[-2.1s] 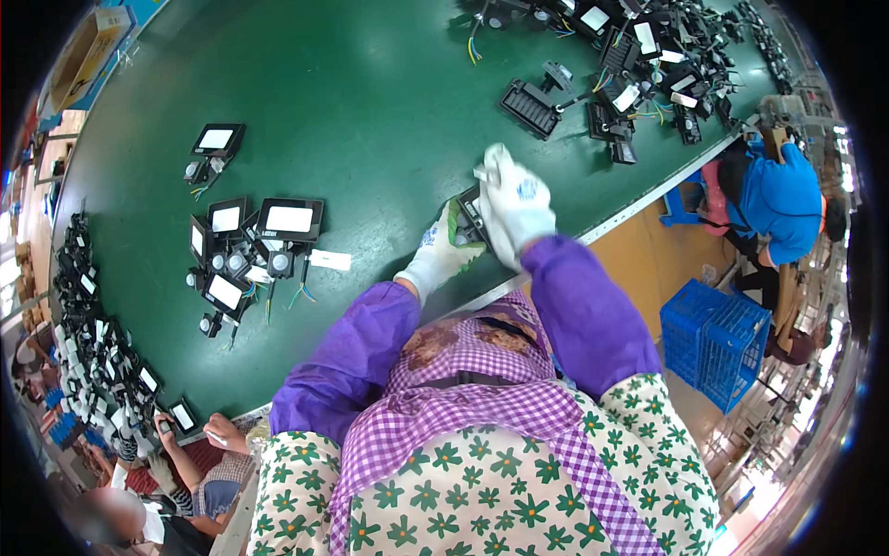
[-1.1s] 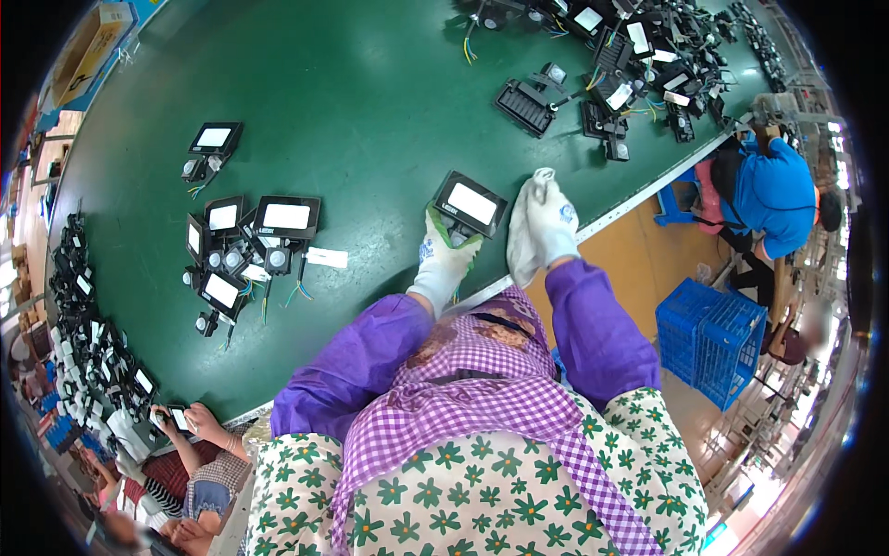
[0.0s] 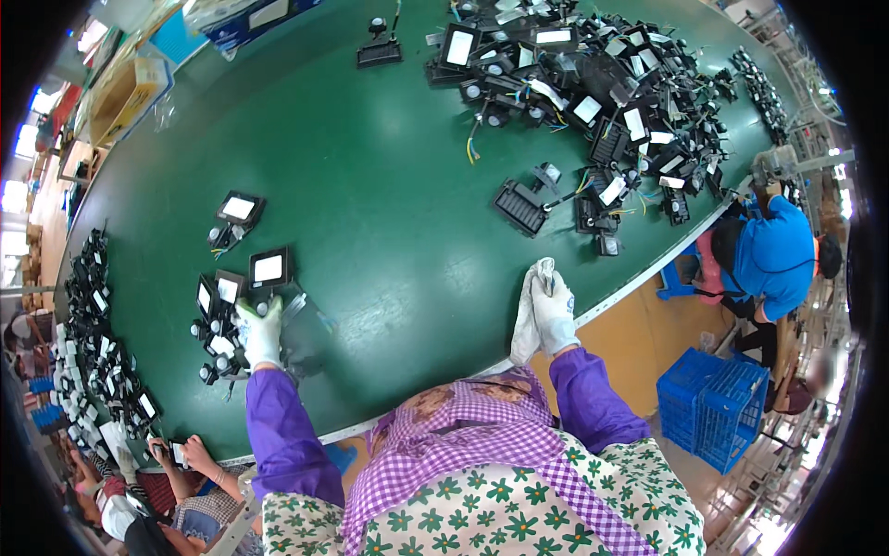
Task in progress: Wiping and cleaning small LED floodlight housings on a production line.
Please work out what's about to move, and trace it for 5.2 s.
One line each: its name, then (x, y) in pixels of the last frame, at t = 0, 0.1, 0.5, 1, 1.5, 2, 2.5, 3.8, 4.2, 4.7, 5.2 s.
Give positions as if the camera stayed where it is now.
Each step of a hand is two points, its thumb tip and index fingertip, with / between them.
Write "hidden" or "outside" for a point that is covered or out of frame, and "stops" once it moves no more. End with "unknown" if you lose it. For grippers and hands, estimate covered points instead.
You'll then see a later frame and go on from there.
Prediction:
white wiping cloth: (526, 314) (540, 316) (538, 321) (542, 320) (533, 287) (506, 304) (506, 275) (523, 319) (521, 307) (526, 291) (620, 230)
black LED floodlight with sensor: (522, 207) (522, 207) (541, 218) (490, 249) (491, 259) (493, 264) (491, 278) (502, 276) (498, 273) (468, 275) (328, 282)
left hand: (286, 295)/(254, 285) (305, 271)/(267, 251) (564, 198)/(545, 176) (474, 275)/(457, 249) (467, 286)/(461, 273) (495, 302)/(481, 255) (506, 312)/(486, 265) (503, 313)/(480, 263) (499, 312)/(479, 264) (460, 308)/(447, 275) (336, 297)/(306, 266)
right hand: (544, 284)/(548, 284) (549, 282)/(552, 282) (545, 295)/(547, 294) (553, 288)/(555, 285) (541, 252)/(545, 249) (503, 283)/(512, 273) (503, 239)/(499, 245) (518, 288)/(523, 278) (518, 272)/(523, 269) (530, 268)/(531, 253) (637, 184)/(635, 178)

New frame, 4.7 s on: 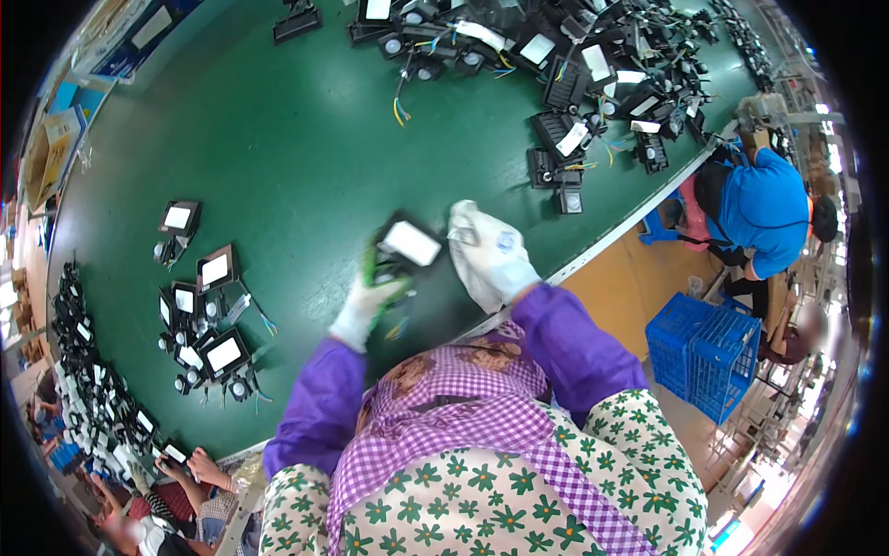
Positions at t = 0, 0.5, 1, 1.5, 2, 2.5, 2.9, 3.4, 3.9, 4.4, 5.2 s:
white wiping cloth: (468, 257) (578, 173) (549, 242) (516, 266) (459, 255) (490, 259) (497, 269) (480, 279) (453, 280) (441, 232) (406, 233)
black LED floodlight with sensor: (407, 245) (259, 284) stops
black LED floodlight with sensor: (561, 135) (561, 135) (381, 228) (339, 202) stops
black LED floodlight with sensor: (551, 171) (551, 171) (469, 248) (429, 228) (420, 227) (435, 222) (461, 220) (425, 232) (436, 240) (432, 250) (421, 261)
left hand: (399, 285)/(383, 249) (266, 301)/(230, 276) (450, 261)/(449, 224) (445, 287)/(432, 253) (440, 313)/(438, 279) (445, 294)/(446, 263) (466, 257)/(465, 242) (400, 246)/(377, 241) (435, 288)/(425, 265) (437, 285)/(411, 239) (446, 287)/(420, 242)
right hand: (469, 231)/(470, 214) (593, 120)/(590, 113) (573, 190)/(569, 183) (528, 227)/(533, 220) (449, 221)/(453, 207) (483, 220)/(493, 213) (501, 226)/(507, 221) (476, 262)/(494, 249) (454, 260)/(458, 244) (432, 216)/(438, 204) (407, 234)/(403, 215)

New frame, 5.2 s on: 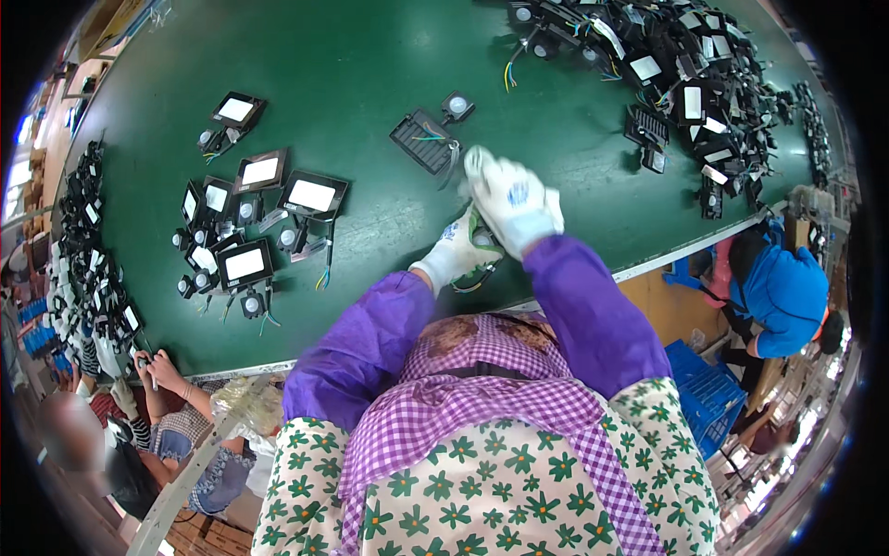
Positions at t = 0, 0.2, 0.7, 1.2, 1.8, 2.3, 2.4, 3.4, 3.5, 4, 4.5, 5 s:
white wiping cloth: (486, 192) (495, 206) (524, 188) (531, 269) (520, 245) (544, 234) (544, 245) (544, 256) (542, 257) (541, 264) (583, 238) (541, 220)
black LED floodlight with sensor: (425, 140) (425, 140) (425, 140) (425, 140) (425, 140) (425, 140) (425, 140) (433, 119) (459, 129) (513, 197) stops
black LED floodlight with sensor: (483, 225) (486, 230) (512, 222) (511, 214) (504, 213) (490, 225) (422, 211) (234, 93) stops
left hand: (502, 258)/(487, 206) (503, 260)/(487, 207) (503, 255)/(490, 200) (506, 250)/(489, 204) (504, 253)/(492, 202) (468, 257)/(451, 202) (403, 240)/(382, 188) (490, 129)/(486, 109) (517, 145)/(517, 124) (468, 229)/(463, 199) (501, 241)/(492, 216) (504, 242)/(486, 217)
right hand: (488, 193)/(489, 174) (493, 205)/(495, 181) (519, 171)/(523, 162) (541, 230)/(544, 231) (517, 215)/(522, 202) (543, 192)/(549, 187) (547, 207)/(551, 204) (550, 218)/(554, 211) (552, 218)/(557, 211) (543, 227)/(547, 205) (594, 194)/(597, 198) (541, 179)/(544, 183)

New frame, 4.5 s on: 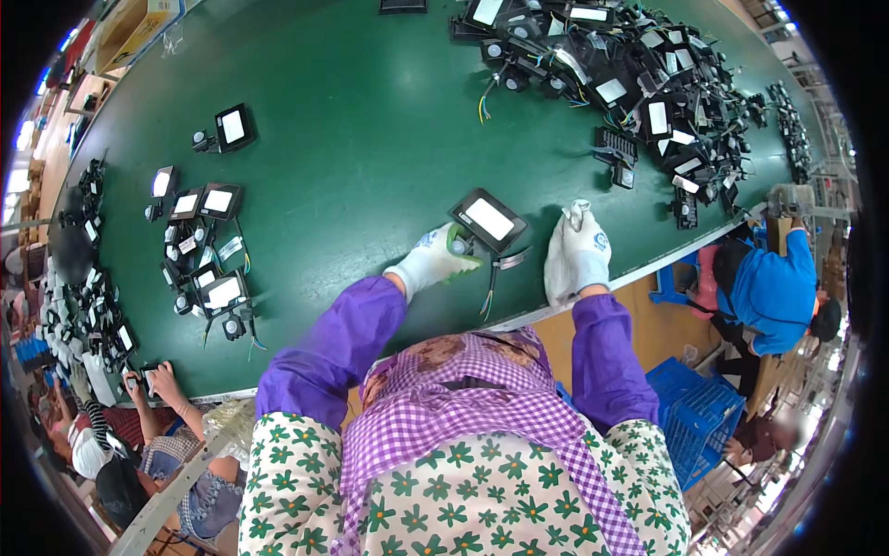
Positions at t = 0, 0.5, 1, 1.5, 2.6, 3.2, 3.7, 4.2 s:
white wiping cloth: (558, 257) (517, 243) (485, 204) (472, 227) (475, 213) (516, 258) (498, 233) (519, 255)
black LED floodlight with sensor: (488, 221) (485, 224) (481, 240) (467, 248) (468, 242) (488, 233) (470, 230) hidden
left hand: (478, 264)/(470, 242) (483, 266)/(465, 245) (478, 273)/(462, 215) (478, 272)/(467, 228) (482, 272)/(463, 219) (478, 267)/(465, 212) (455, 270)/(441, 212) (432, 92)/(428, 45)
right hand: (564, 214)/(569, 218) (513, 204)/(518, 208) (481, 184)/(483, 181) (471, 219)/(474, 208) (478, 206)/(484, 199) (508, 227)/(515, 219) (498, 190)/(503, 193) (524, 223)/(529, 219)

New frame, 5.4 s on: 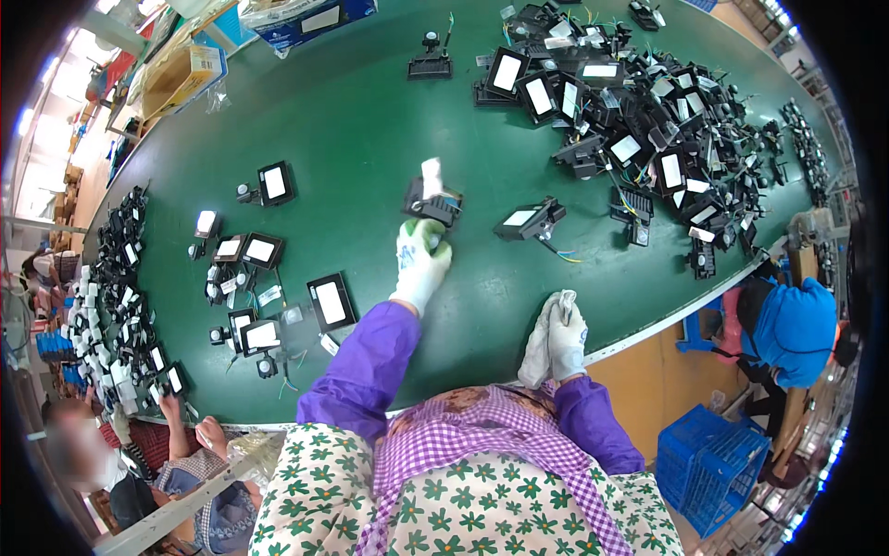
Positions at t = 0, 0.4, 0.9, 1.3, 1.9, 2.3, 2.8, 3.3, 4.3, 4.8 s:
white wiping cloth: (540, 341) (545, 339) (532, 315) (505, 317) (499, 324) (504, 295) (495, 325) (493, 338) (528, 330) (506, 288)
black LED floodlight with sensor: (433, 204) (466, 262) (479, 288) (487, 299) (481, 301) (489, 312) (482, 309) (498, 299) (503, 311) (494, 313)
left hand: (440, 249)/(440, 235) (453, 314)/(442, 283) (451, 328)/(443, 305) (452, 330)/(459, 306) (474, 325)/(464, 280) (480, 336)/(483, 291) (488, 338)/(486, 288) stops
right hand: (556, 307)/(559, 303) (566, 299)/(565, 294) (540, 276)/(544, 270) (498, 288)/(508, 277) (500, 299)/(510, 291) (502, 280)/(508, 265) (485, 298)/(491, 291) (485, 318)/(481, 293) (525, 306)/(531, 303) (506, 277)/(510, 266)

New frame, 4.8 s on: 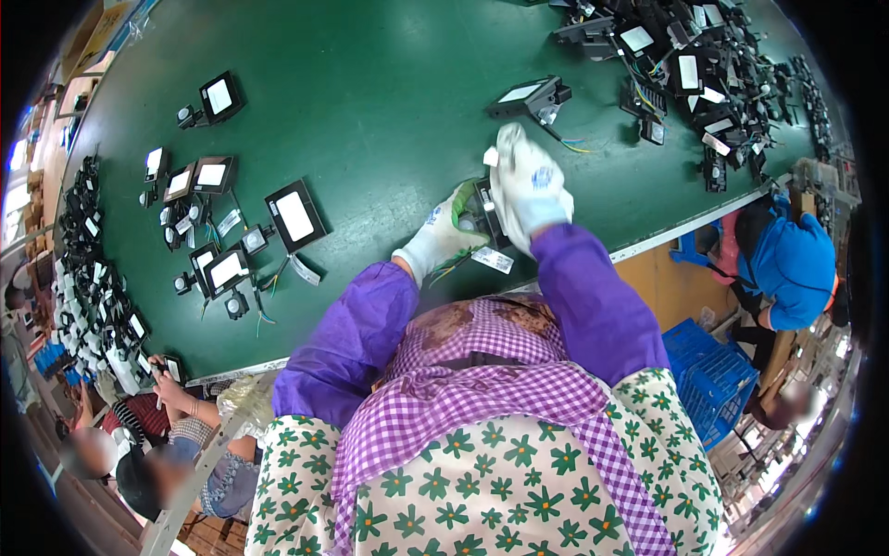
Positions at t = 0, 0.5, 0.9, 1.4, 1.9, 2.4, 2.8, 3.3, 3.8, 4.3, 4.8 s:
white wiping cloth: (504, 183) (546, 232) (547, 239) (572, 246) (579, 246) (562, 222) (511, 201) (510, 203) (508, 219) (492, 194) (506, 155)
black LED floodlight with sensor: (490, 213) (363, 157) (249, 164) stops
black LED floodlight with sensor: (528, 97) (528, 97) (528, 97) (558, 202) (555, 239) (498, 165) (494, 179) (483, 178) (486, 184) (474, 197) (497, 194)
left hand: (487, 244)/(482, 186) (348, 192)/(330, 166) (325, 125)/(288, 101) (558, 184)/(559, 150) (552, 217)/(582, 204) (476, 189)/(460, 172) (455, 201)/(463, 181) (490, 208)/(465, 166) (490, 222)/(482, 170) (491, 225)/(487, 182) (491, 225)/(483, 172)
right hand: (505, 171)/(508, 159) (549, 199)/(558, 195) (562, 200)/(566, 197) (610, 208)/(609, 199) (622, 216)/(620, 209) (587, 183)/(587, 174) (510, 162)/(518, 156) (506, 162)/(514, 156) (503, 184)/(510, 179) (482, 182)/(481, 159) (508, 129)/(502, 130)

